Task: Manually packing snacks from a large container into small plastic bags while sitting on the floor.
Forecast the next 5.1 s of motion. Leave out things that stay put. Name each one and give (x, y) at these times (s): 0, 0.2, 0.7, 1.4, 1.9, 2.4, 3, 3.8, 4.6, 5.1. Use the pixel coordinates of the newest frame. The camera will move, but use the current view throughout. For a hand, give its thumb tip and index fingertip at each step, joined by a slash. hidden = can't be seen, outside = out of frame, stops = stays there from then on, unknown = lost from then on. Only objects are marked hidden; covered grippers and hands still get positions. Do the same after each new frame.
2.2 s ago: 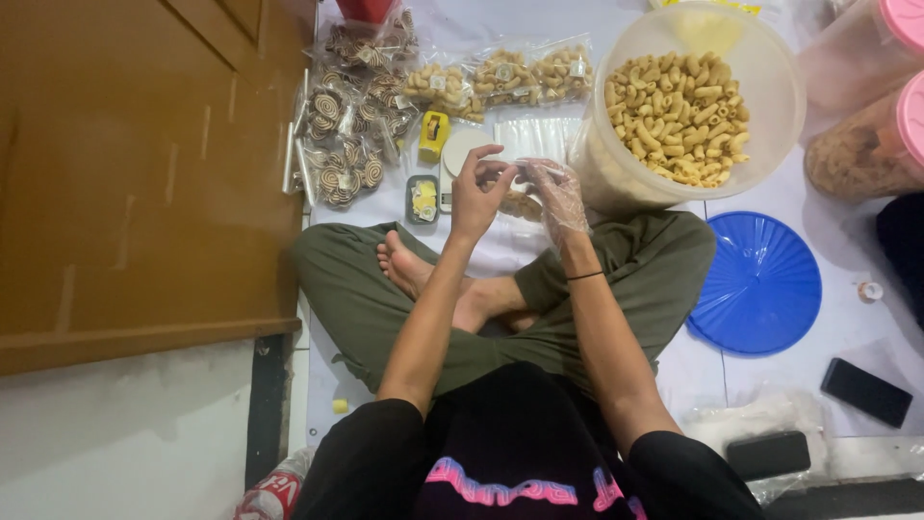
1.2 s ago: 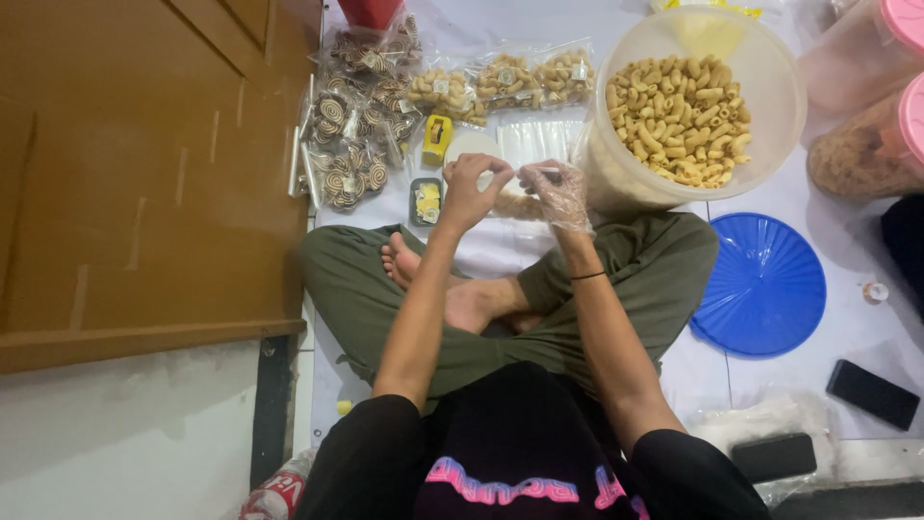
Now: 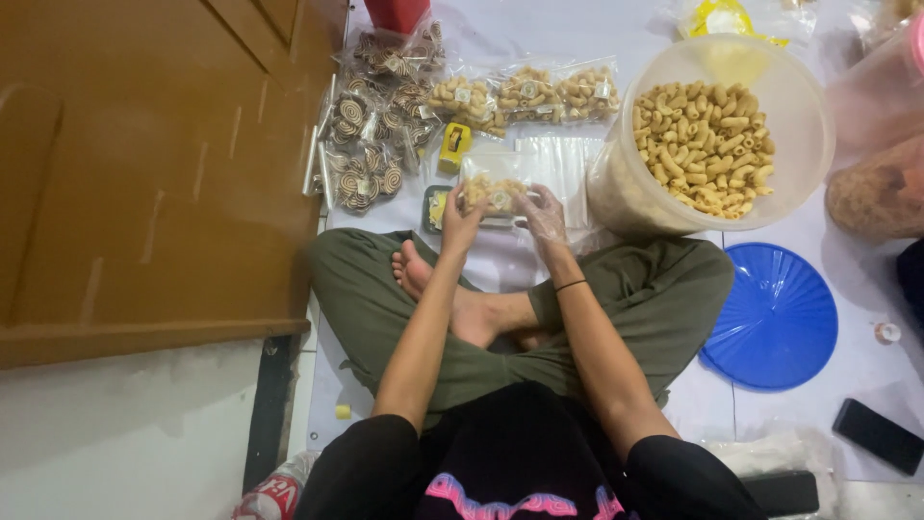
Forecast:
filled clear bag of tube snacks: (494, 192) (509, 167) (562, 92) (564, 84) (557, 85) stops
small clear plastic bag: hidden hidden hidden hidden hidden (558, 171) (559, 180) (553, 187) stops
left hand: (488, 197)/(463, 182) (501, 177)/(475, 159) (548, 115)/(546, 97) (550, 112)/(552, 94) (535, 114)/(535, 89) (515, 190)/(522, 178) (538, 219)/(544, 215) (538, 227)/(544, 218) (545, 241)/(545, 232) (537, 231)/(539, 232)
right hand: (515, 191)/(525, 184) (530, 167)/(546, 162) (578, 107)/(602, 90) (549, 117)/(563, 90) (554, 126)/(558, 97) (527, 196)/(528, 182) (556, 225)/(553, 216) (551, 208)/(552, 211) stops

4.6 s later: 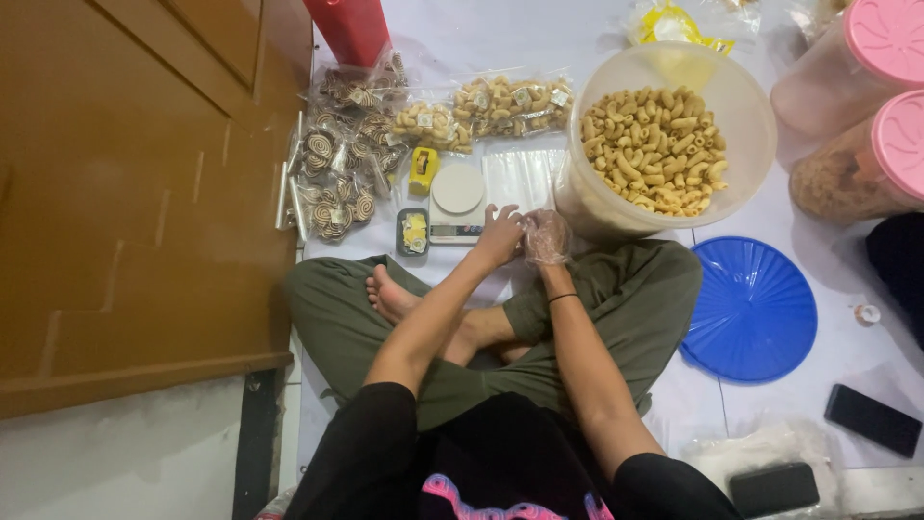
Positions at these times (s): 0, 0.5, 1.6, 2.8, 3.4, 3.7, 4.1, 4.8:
small clear plastic bag: (521, 196) (518, 199) (520, 206) (466, 189) (465, 190) (452, 195) (481, 198) (505, 211)
left hand: (519, 249)/(519, 240) (511, 239)/(513, 240) (508, 234)/(511, 234) (426, 155)/(432, 157) (434, 193)/(445, 191) (438, 194)/(432, 198) (485, 189)/(468, 207) (501, 222)/(500, 213)
right hand: (528, 218)/(523, 219) (529, 217)/(524, 216) (531, 229)/(533, 219) (518, 209)/(513, 202) (521, 188)/(508, 186) (523, 190)/(534, 159) (487, 195)/(489, 191) (504, 190)/(504, 185)

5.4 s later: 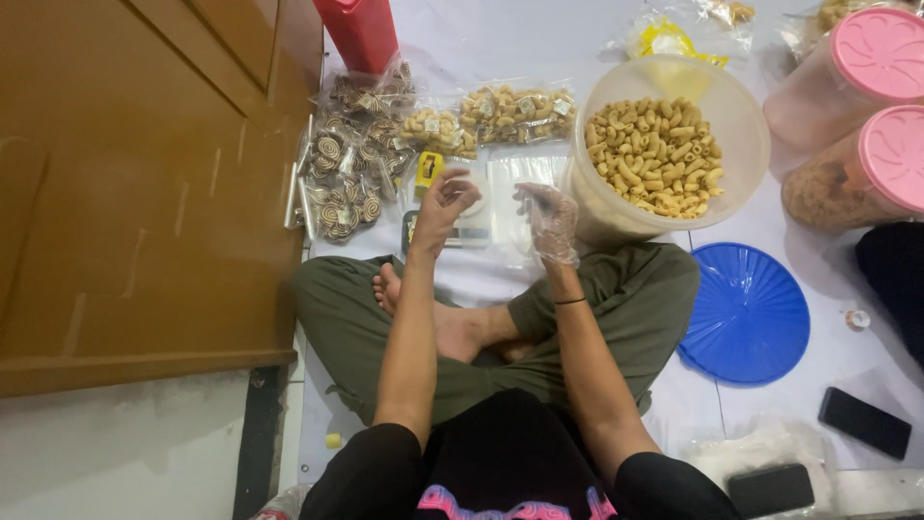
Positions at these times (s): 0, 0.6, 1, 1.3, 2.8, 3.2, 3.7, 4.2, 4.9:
small clear plastic bag: (494, 207) (493, 212) (503, 203) (505, 204) (520, 221) (521, 221) (526, 224) (511, 214) (515, 211)
left hand: (479, 194)/(469, 172) (460, 178)/(471, 184) (474, 176)/(464, 172) (473, 177)/(485, 186) (506, 209)/(503, 215) (497, 208)/(515, 207) (498, 209)/(514, 211) (493, 196)/(504, 191) (494, 199)/(512, 171)
right hand: (525, 192)/(518, 183) (516, 200)/(522, 197) (535, 190)/(540, 189) (533, 192)/(538, 190) (530, 203)/(537, 194) (535, 216)/(535, 206) (541, 222)/(545, 210) (619, 141)/(627, 120) (642, 126)/(648, 113)

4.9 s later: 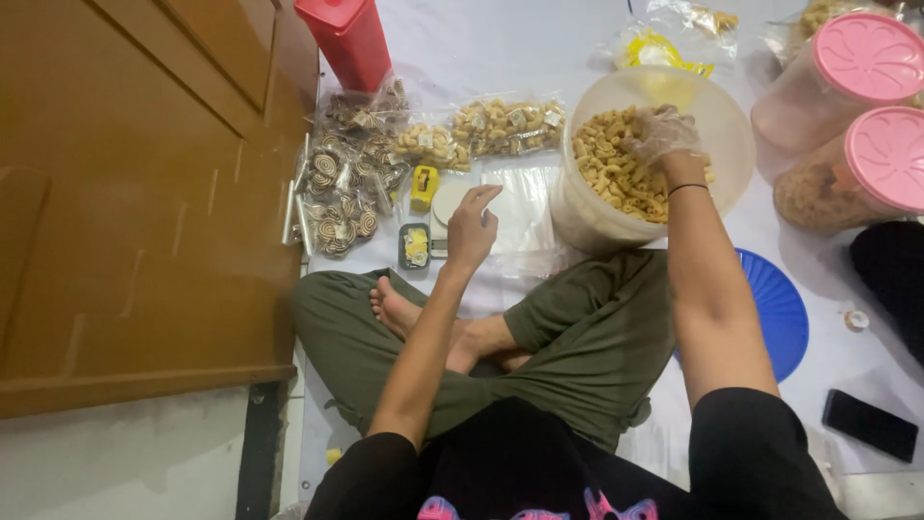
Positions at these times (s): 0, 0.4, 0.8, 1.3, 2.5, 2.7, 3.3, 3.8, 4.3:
small clear plastic bag: (507, 225) (509, 228) (509, 222) (515, 220) (524, 217) (525, 215) (525, 213) (526, 213) (531, 220)
left hand: (486, 214)/(502, 187) (488, 219)/(504, 190) (492, 220)/(503, 186) (499, 212)/(508, 178) (514, 214)/(516, 169) (515, 217)/(515, 170) (513, 216)/(512, 171) (514, 215)/(512, 172) (523, 223)/(520, 174)
right hand: (627, 139)/(631, 127) (612, 161)/(628, 144) (602, 170)/(624, 161) (588, 162)/(594, 163) (522, 203)/(524, 194) (530, 194)/(522, 172) (583, 168)/(580, 160) (607, 150)/(597, 144) (527, 208)/(525, 211)

